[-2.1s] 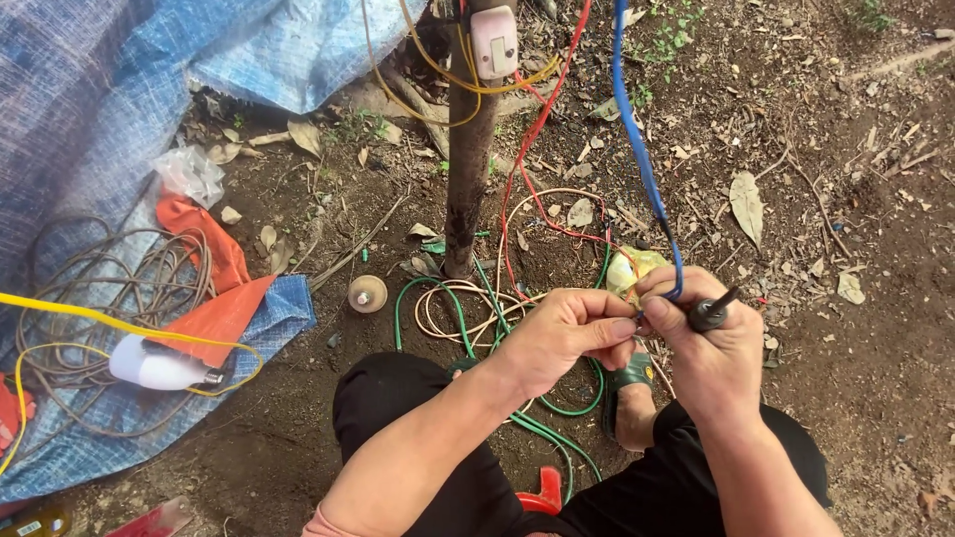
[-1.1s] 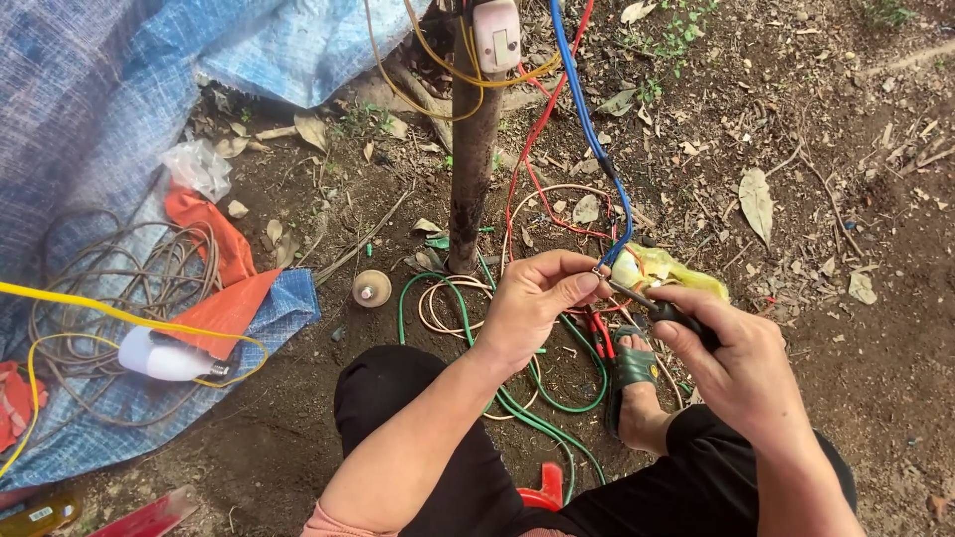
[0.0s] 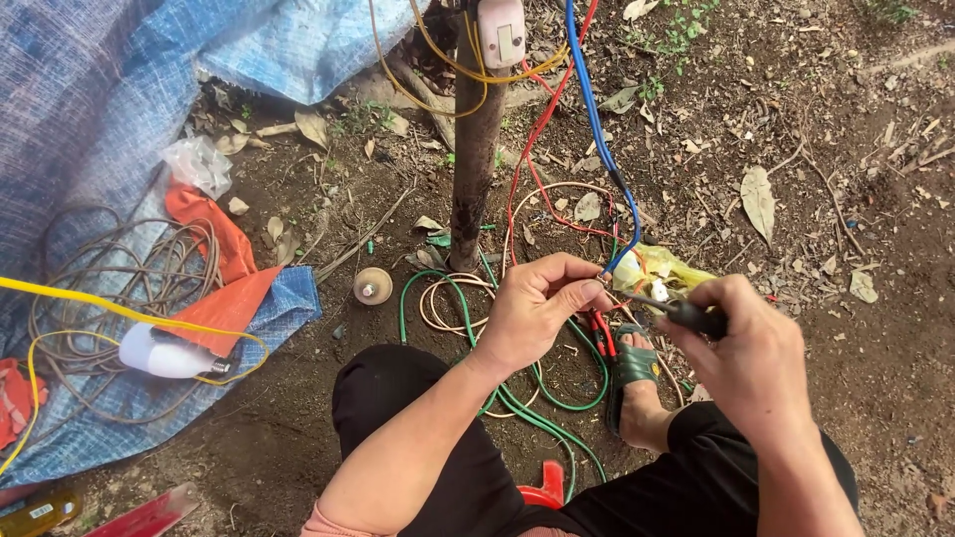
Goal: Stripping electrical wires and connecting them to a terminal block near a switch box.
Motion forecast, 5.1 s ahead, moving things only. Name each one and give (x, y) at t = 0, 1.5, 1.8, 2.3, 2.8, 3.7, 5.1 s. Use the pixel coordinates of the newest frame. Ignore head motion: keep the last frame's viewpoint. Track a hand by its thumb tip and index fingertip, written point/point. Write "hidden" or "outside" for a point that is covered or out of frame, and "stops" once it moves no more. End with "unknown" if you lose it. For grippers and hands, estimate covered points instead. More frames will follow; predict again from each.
blue twin electrical cable: (603, 149) (470, 232) (485, 327) (426, 221) (317, 141) (319, 163) (363, 270)
black-handled screwdriver: (683, 313) (778, 349) (764, 362) (707, 358) (763, 330) (719, 350) (680, 325)
left hand: (596, 290)/(605, 281) (558, 354)/(561, 348) (555, 343)/(544, 331) (673, 404)/(700, 398) (618, 349)/(612, 345) (630, 358)/(626, 351) (510, 316)/(518, 302)
right hand: (664, 326)/(697, 304) (699, 345)/(698, 333) (689, 354)/(690, 344) (658, 360)/(654, 350) (680, 333)/(677, 312) (635, 351)/(637, 346) (603, 337)/(613, 340)

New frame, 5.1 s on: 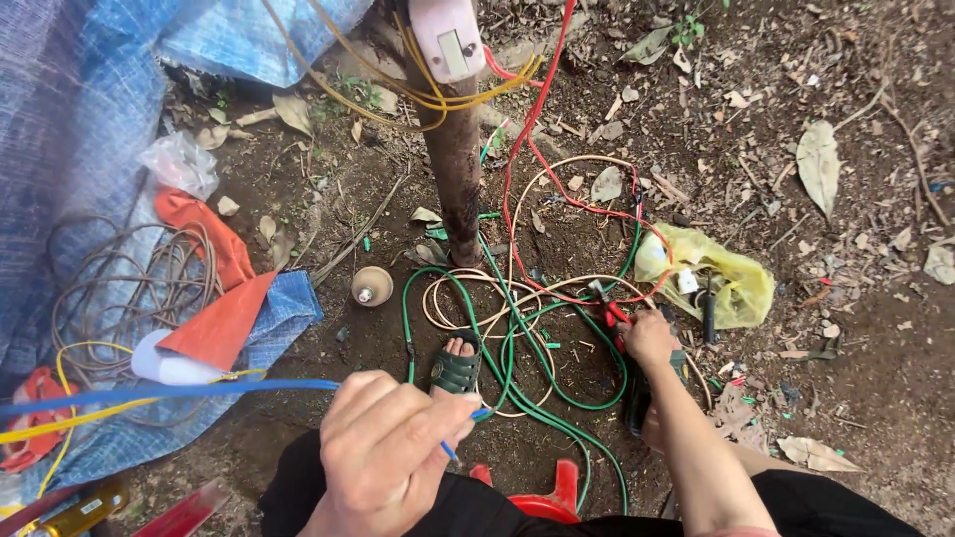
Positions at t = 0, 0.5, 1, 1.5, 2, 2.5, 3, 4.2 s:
blue twin electrical cable: (239, 388) (77, 297) outside outside outside outside outside outside
red-handled pliers: (615, 313) (644, 307) (672, 404) (559, 364) (693, 391) (624, 458) (607, 487) (600, 509)
left hand: (465, 418)/(474, 403) (504, 455)/(506, 447) outside (534, 470)/(546, 445) (529, 532)/(544, 508) outside outside outside
right hand: (620, 323)/(632, 325) (677, 346)/(650, 312) (656, 495)/(670, 499) (522, 436)/(576, 395) (620, 408)/(626, 356) (604, 466)/(596, 424) (608, 477)/(600, 459) (595, 477)/(581, 448)

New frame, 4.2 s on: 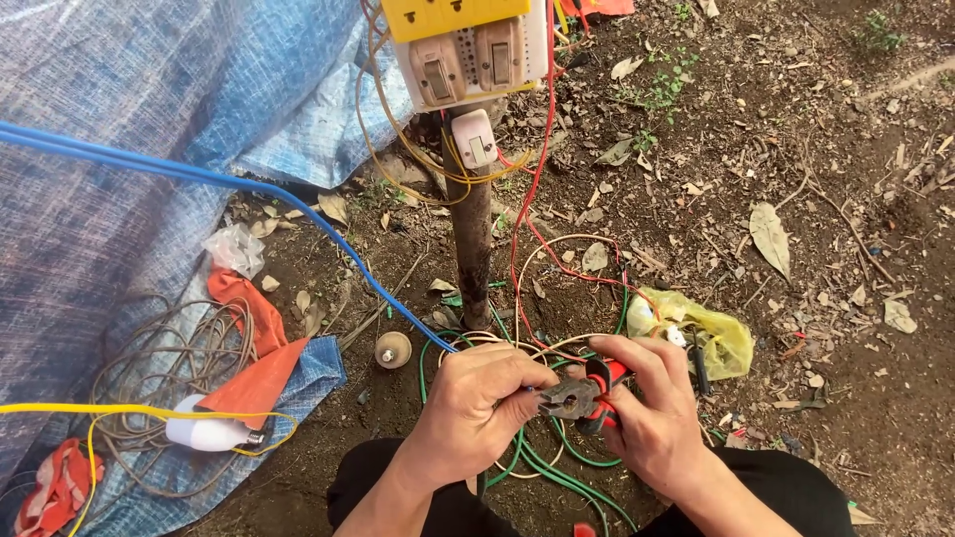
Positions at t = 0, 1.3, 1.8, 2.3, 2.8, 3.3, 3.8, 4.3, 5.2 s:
blue twin electrical cable: (291, 200) (286, 210) (283, 212) (282, 204) (263, 235) (263, 237) (282, 215) (282, 215) (325, 159)
red-handled pliers: (591, 397) (589, 392) (583, 385) (577, 394) (578, 382) (614, 350) (586, 369) (584, 368) (593, 372)
left hand: (550, 403)/(554, 389) (549, 389)/(544, 389) (552, 384)/(538, 383) (566, 401)/(540, 392) (566, 389)/(546, 388) (530, 349)/(534, 336) (542, 365)/(536, 355) (540, 374)/(535, 374) (552, 367)/(546, 360)
right hand: (590, 397)/(576, 365) (591, 470)/(554, 435) (587, 425)/(560, 372) (583, 442)/(567, 430) (584, 423)/(557, 390) (607, 395)/(582, 340) (592, 401)/(590, 381) (592, 394)/(591, 370) (600, 392)/(599, 380)

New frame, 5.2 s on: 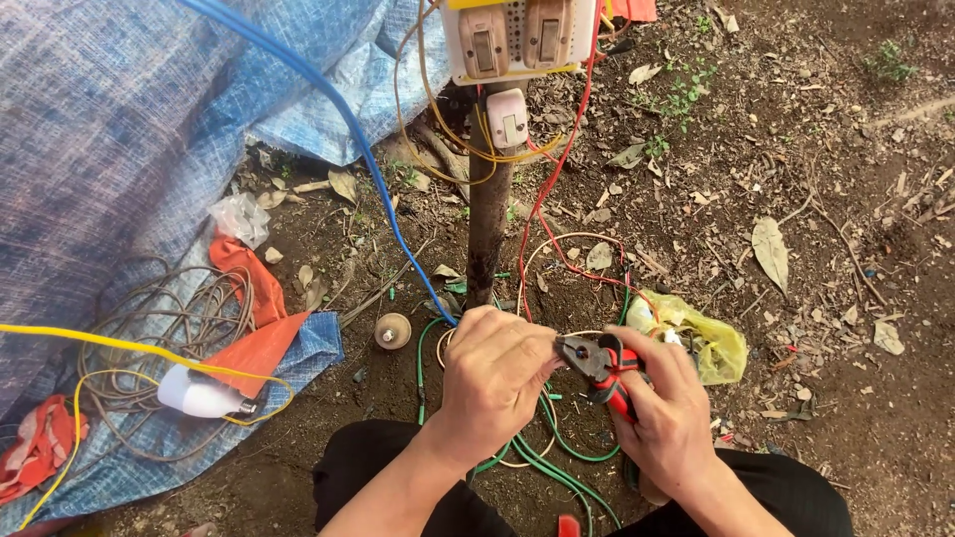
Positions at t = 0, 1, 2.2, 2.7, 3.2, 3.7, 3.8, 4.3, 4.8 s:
blue twin electrical cable: (358, 134) (355, 124) (353, 144) (340, 154) (322, 162) (317, 159) (324, 155) (337, 168) (309, 185)
red-handled pliers: (604, 367) (603, 374) (635, 314) (614, 371) (602, 366) (597, 382) (597, 385) (596, 400) (597, 391)
left hand: (570, 356)/(565, 347) (565, 366)/(571, 357) (552, 341)/(547, 338) (547, 346)/(547, 339) (563, 356)/(558, 348) (548, 380)/(555, 358) (552, 388)/(559, 369) (582, 408)/(568, 388) (589, 395)/(556, 388)
right hand: (611, 387)/(611, 375) (603, 399)/(601, 364) (645, 342)/(636, 316) (613, 397)/(606, 367) (604, 398)/(593, 361) (600, 403)/(601, 377) (607, 408)/(600, 382) (588, 447)/(567, 421) (594, 439)/(569, 413)

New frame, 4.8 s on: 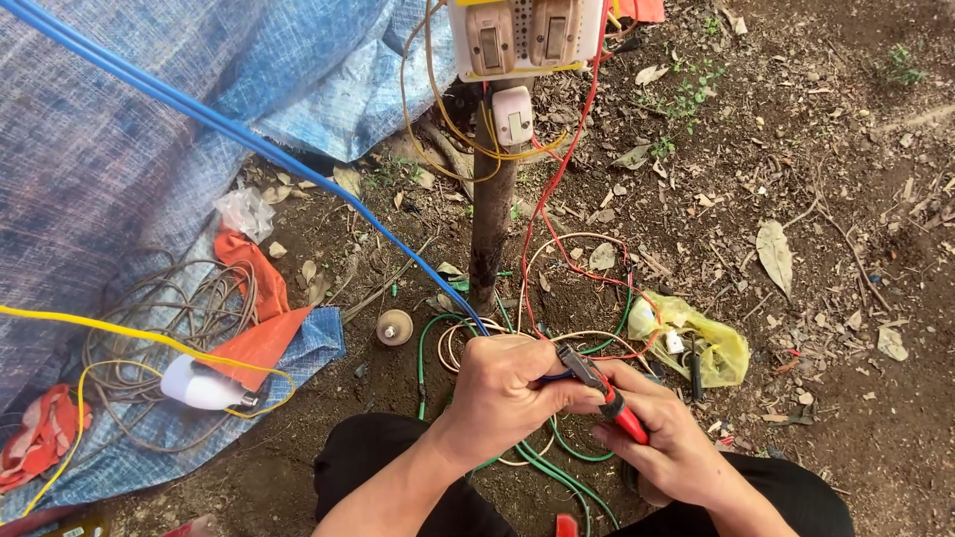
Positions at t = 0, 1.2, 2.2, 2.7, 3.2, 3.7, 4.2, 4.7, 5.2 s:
blue twin electrical cable: (321, 180) (332, 191) (358, 162) (334, 170) (336, 175) (347, 175) (344, 226) (348, 232) (394, 176)
red-handled pliers: (603, 392) (679, 333) (685, 317) (670, 314) (676, 332) (689, 281) (648, 319) (579, 337) (579, 337)
left hand: (597, 396)/(564, 388) (586, 364)/(583, 351) (605, 373)/(602, 368) (569, 336)/(582, 310) (582, 361)/(586, 345) (582, 357)/(577, 354) (563, 339)/(558, 333) (559, 332)/(561, 316) (589, 345)/(586, 341)
right hand: (599, 440)/(574, 414) (612, 392)/(605, 357) (621, 383)/(625, 381) (628, 372)/(626, 345) (622, 376)/(632, 341) (654, 352)/(659, 327) (658, 338)/(679, 355) (598, 319)/(603, 309) (611, 341)/(609, 337)

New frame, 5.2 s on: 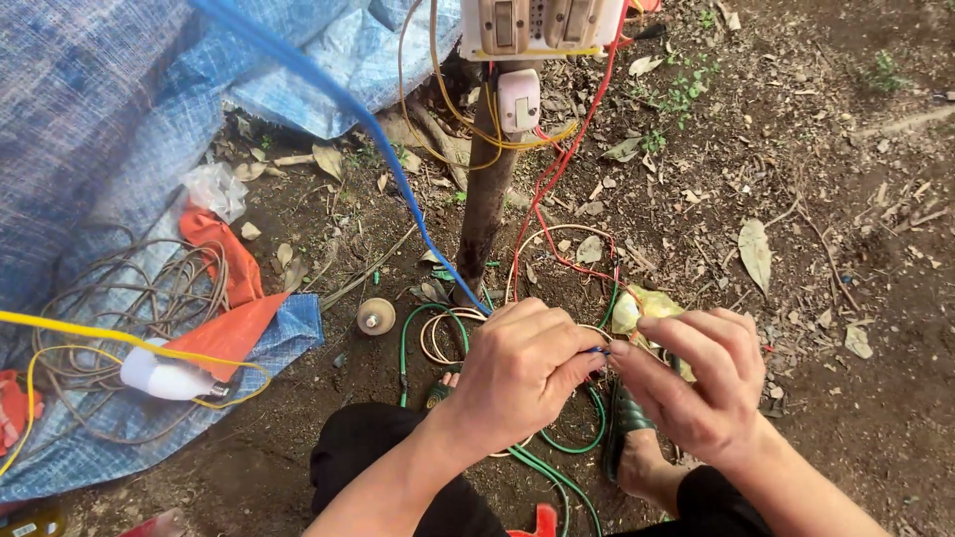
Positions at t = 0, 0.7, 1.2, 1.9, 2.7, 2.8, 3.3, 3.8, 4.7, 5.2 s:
blue twin electrical cable: (388, 152) (431, 185) (412, 185) (419, 181) (426, 180) (425, 186) (428, 186) (382, 187) (364, 176) (353, 162)
left hand: (601, 356)/(597, 350) (584, 360)/(591, 357) (580, 371)/(581, 371) (587, 370)/(593, 362) (586, 369)/(594, 357) (588, 369)/(592, 360) (586, 368)/(592, 362) (589, 382)/(586, 377) (591, 401)/(596, 386) (584, 392)/(584, 391)
right hand: (620, 347)/(620, 344) (618, 378)/(613, 373) (600, 379)/(604, 385) (634, 375)/(637, 368) (630, 378)/(645, 355) (625, 370)/(629, 353) (638, 378)/(635, 407) (612, 394)/(617, 395) (620, 410)/(623, 435) (621, 405)/(607, 388)

